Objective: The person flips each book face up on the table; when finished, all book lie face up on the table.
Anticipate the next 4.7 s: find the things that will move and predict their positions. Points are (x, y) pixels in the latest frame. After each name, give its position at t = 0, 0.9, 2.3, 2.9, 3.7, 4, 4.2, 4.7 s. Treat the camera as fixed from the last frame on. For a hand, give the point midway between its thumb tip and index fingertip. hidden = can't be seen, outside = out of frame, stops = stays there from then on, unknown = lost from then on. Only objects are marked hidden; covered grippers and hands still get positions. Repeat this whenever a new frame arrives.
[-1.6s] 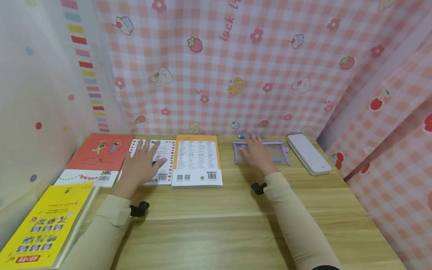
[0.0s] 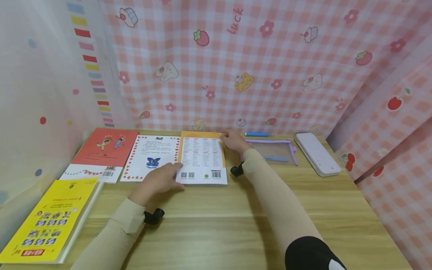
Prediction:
left hand: (184, 174) (186, 173) (181, 173) (182, 175) (181, 183) (178, 182) stops
right hand: (219, 134) (217, 133) (221, 131) (223, 127) (217, 126) stops

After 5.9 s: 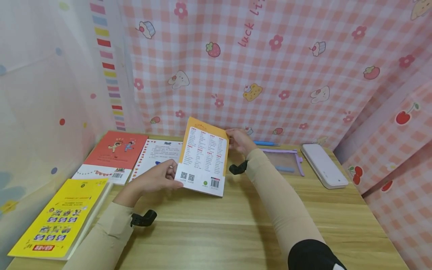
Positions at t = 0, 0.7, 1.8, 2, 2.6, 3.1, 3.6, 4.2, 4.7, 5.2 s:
left hand: (180, 178) (179, 173) (179, 163) (179, 162) (180, 162) (182, 161) stops

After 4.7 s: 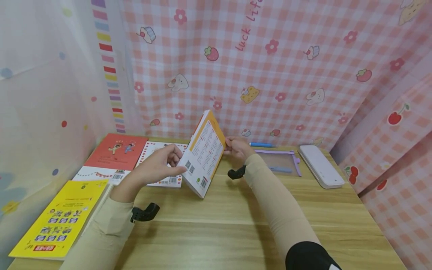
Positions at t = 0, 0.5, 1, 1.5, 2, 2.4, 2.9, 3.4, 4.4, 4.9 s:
left hand: (184, 163) (184, 161) (181, 157) (180, 156) (182, 157) (185, 158) (187, 158) (188, 158) (191, 154) (185, 150)

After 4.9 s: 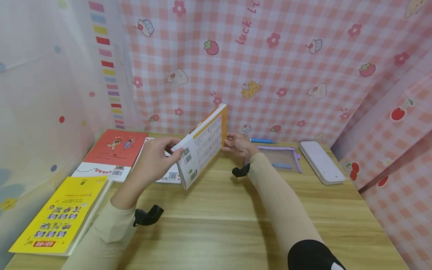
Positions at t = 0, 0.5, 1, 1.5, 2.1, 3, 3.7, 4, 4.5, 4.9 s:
left hand: (185, 146) (182, 144) (182, 145) (184, 145) (184, 146) (184, 146) (185, 146) (186, 147) (184, 153) (183, 160)
right hand: (222, 137) (220, 134) (219, 129) (219, 125) (221, 118) (222, 112) (225, 114) (226, 112) (228, 110) (230, 107)

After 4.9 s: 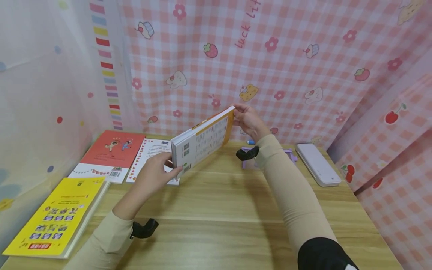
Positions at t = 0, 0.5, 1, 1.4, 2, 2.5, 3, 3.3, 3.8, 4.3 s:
orange and white paperback book: (205, 140) (203, 139) (202, 139) (204, 140) (203, 142) (204, 145) (204, 146) (204, 147) (204, 148) (207, 151)
left hand: (182, 161) (182, 168) (183, 172) (183, 176) (185, 181) (184, 187) stops

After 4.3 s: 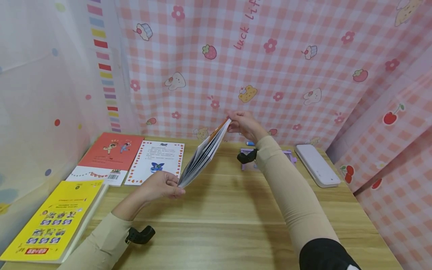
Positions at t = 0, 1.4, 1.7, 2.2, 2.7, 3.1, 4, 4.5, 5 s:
orange and white paperback book: (206, 152) (209, 153) (208, 154) (208, 154) (209, 154) (209, 156) (208, 159) (210, 161) (209, 164)
left hand: (184, 188) (181, 179) (181, 177) (182, 177) (182, 176) (183, 177) (183, 180) stops
right hand: (225, 117) (229, 122) (229, 123) (230, 124) (230, 123) (230, 125) (228, 130) (228, 133) (227, 137)

